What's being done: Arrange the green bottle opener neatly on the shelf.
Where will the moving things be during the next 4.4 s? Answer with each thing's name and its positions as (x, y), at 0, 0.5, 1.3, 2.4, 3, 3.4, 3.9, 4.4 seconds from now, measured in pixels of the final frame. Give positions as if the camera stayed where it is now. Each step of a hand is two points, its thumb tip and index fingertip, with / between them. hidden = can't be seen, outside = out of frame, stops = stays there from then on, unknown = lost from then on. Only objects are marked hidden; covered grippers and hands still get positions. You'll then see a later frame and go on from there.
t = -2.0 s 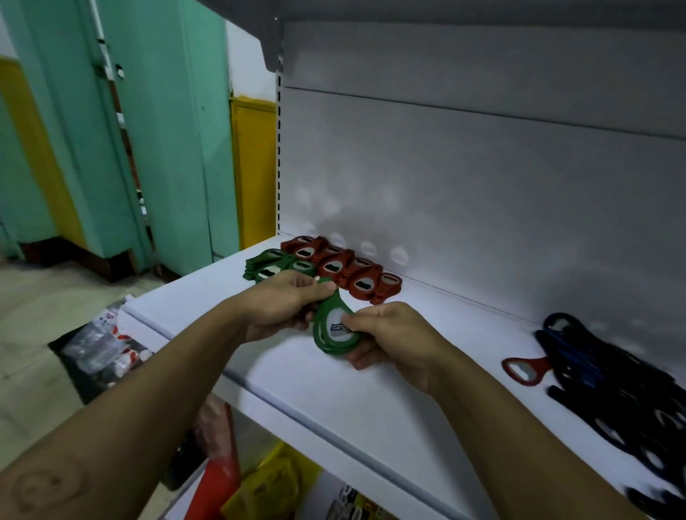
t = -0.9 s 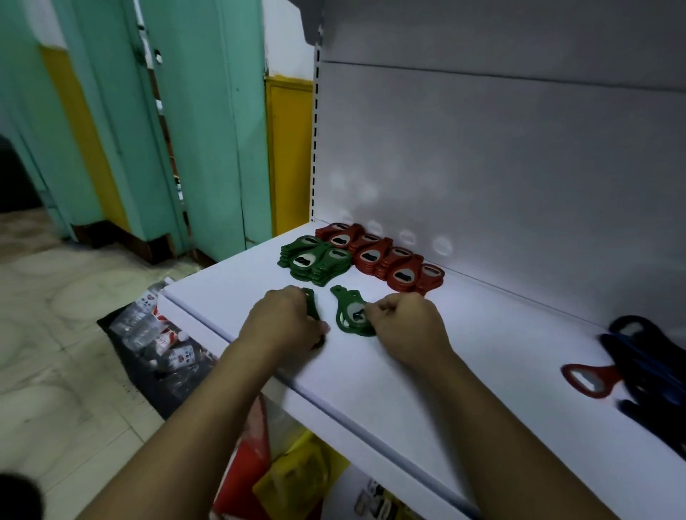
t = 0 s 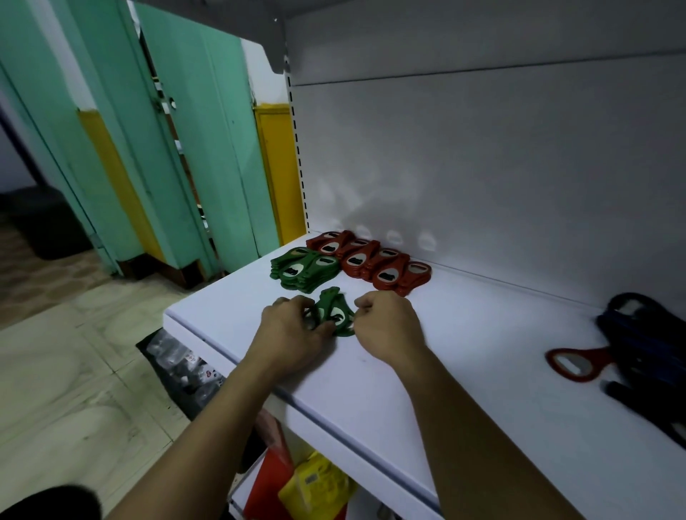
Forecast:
stack of green bottle openers: (336, 311) (337, 307) (340, 313) (336, 300) (329, 295) (323, 287) stops
left hand: (333, 319)/(314, 301) (349, 314)/(324, 300) (350, 329)/(328, 295) (301, 281)/(311, 255) (297, 297)/(303, 254) (296, 295)/(303, 257) (303, 277)/(306, 257) (312, 264)/(305, 259)
right hand: (363, 312)/(356, 297) (360, 318)/(343, 316) (366, 317)/(353, 316) (350, 310)/(348, 303) (316, 300)/(341, 277) (314, 292)/(328, 277) (318, 301)/(335, 267) (323, 299)/(334, 273)

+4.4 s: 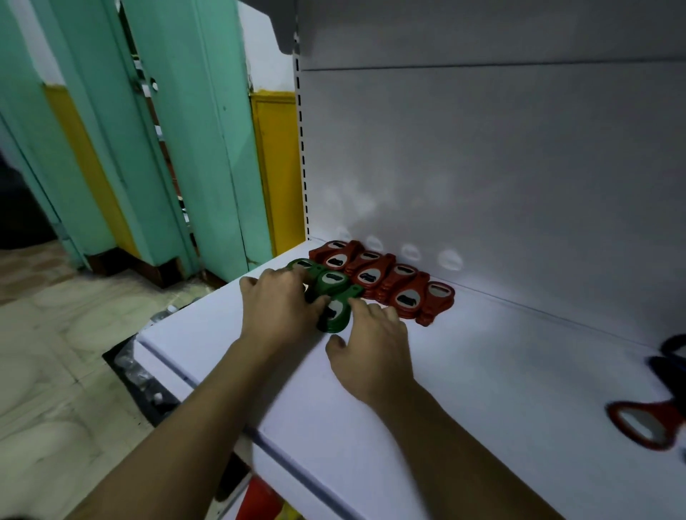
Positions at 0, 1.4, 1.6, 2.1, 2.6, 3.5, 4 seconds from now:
green bottle opener: hidden (301, 297) (288, 280) (285, 265) (309, 274) (284, 271) (312, 272)
green bottle opener: hidden (369, 295) (354, 289) (337, 302) stops
left hand: (321, 284)/(313, 278) (270, 276)/(282, 267) (246, 279)/(257, 275) (261, 286)/(268, 279) (278, 288)/(283, 283) (263, 271)/(269, 276) (299, 287)/(296, 272)
right hand: (335, 328)/(347, 296) (365, 304)/(360, 303) (349, 301)/(352, 304) (341, 305)/(345, 312) (320, 266)/(319, 271) (298, 255)/(294, 258) (320, 241)/(319, 249)

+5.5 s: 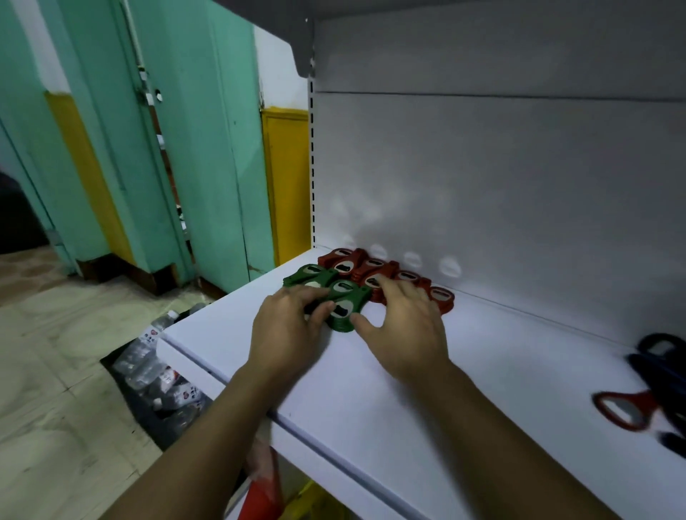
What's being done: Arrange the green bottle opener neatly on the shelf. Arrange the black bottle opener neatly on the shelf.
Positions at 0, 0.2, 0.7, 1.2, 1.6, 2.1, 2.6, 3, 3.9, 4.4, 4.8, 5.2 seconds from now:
stack of black bottle openers: hidden hidden hidden hidden hidden hidden hidden hidden hidden outside outside (684, 403)
left hand: (329, 301)/(330, 291) (380, 314)/(370, 286) outside/(626, 353) outside (664, 401)/outside (653, 391)/(663, 367) outside outside/(676, 393) outside outside outside outside
right hand: (351, 309)/(378, 268) (392, 327)/(414, 270) (665, 428)/outside outside outside outside outside outside outside outside outside outside

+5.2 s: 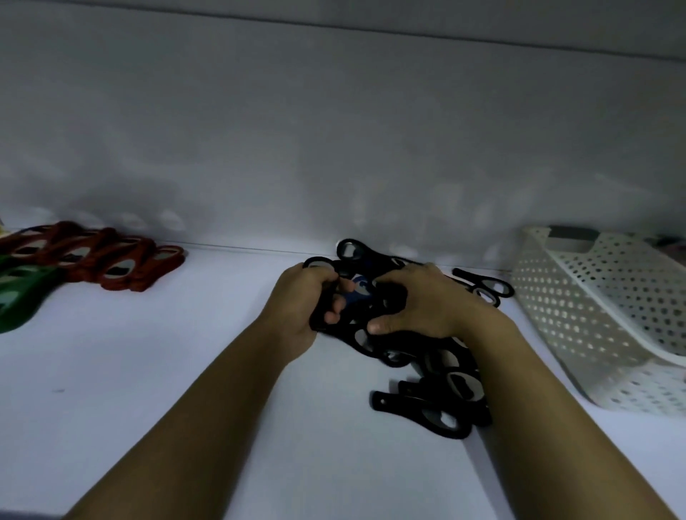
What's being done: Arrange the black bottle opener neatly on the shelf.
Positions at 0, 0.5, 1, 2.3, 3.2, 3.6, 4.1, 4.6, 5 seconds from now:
stack of black bottle openers: (322, 289) (331, 292) (324, 286) (332, 286) (332, 293) (331, 289) (339, 292) (325, 293) (312, 286)
left hand: (333, 277)/(343, 278) (337, 258)/(357, 269) (334, 256)/(350, 257) (314, 238)/(365, 274) (323, 234)/(360, 261) (311, 238)/(367, 250) (323, 235)/(368, 253) (309, 234)/(356, 261) (291, 228)/(342, 249)
right hand: (364, 326)/(373, 275) (389, 254)/(386, 255) (371, 280)/(343, 249) (342, 259)/(352, 263) (397, 306)/(388, 282) (383, 239)/(383, 233) (371, 280)/(387, 280) (358, 345)/(359, 312) (384, 225)/(397, 234)

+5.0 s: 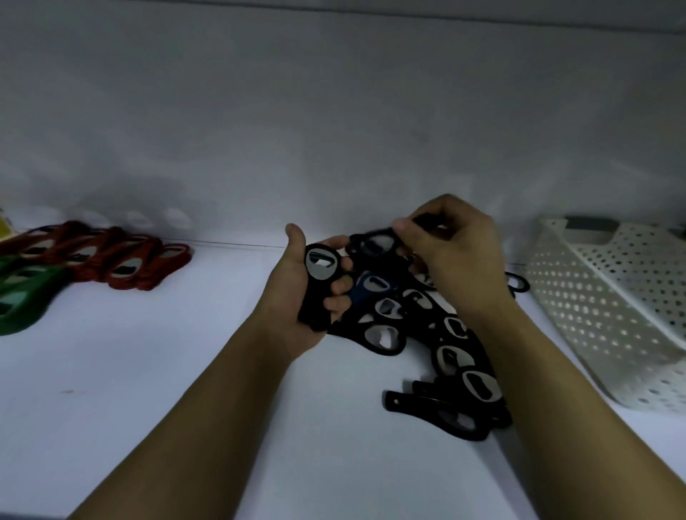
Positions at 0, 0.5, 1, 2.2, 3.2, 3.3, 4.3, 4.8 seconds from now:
stack of black bottle openers: (319, 282) (316, 279) (316, 283) (314, 289) (332, 294) (337, 294) (336, 305) (284, 301)
left hand: (296, 223)/(350, 244) (297, 229)/(354, 248) (319, 221)/(341, 247) (297, 229)/(368, 255) (341, 232)/(366, 261) (347, 233)/(370, 257) (338, 218)/(389, 279) (257, 261)/(271, 339)
right hand: (393, 218)/(407, 228) (309, 321)/(306, 271) (346, 351)/(340, 325) (332, 288)/(318, 262) (388, 303)/(385, 277) (382, 316)/(377, 282) (343, 273)/(333, 260) (277, 274)/(270, 269)

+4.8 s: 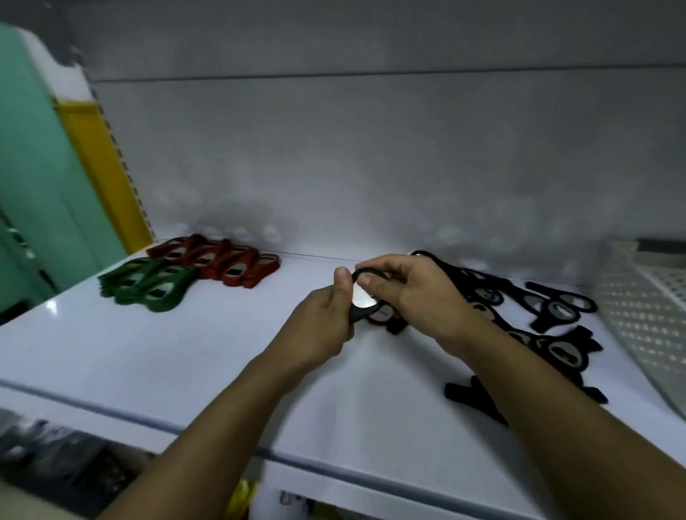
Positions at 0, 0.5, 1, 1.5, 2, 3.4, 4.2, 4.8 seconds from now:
stack of black bottle openers: (363, 297) (260, 317) (196, 329) (138, 340) (124, 334) (78, 307) (75, 306) (61, 311)
left hand: (345, 263)/(352, 326) (243, 269)/(295, 287) (175, 305)/(237, 333) (111, 334)/(145, 361) (117, 350)/(94, 350) (102, 318)/(50, 322) (92, 309)/(51, 318) (81, 320)/(30, 306)
right hand: (359, 275)/(352, 271) (239, 366)/(246, 252) (163, 413)/(189, 261) (153, 319)/(127, 325) (140, 316)/(130, 333) (85, 365)/(100, 335) (89, 359)/(93, 334) (107, 344)/(122, 300)

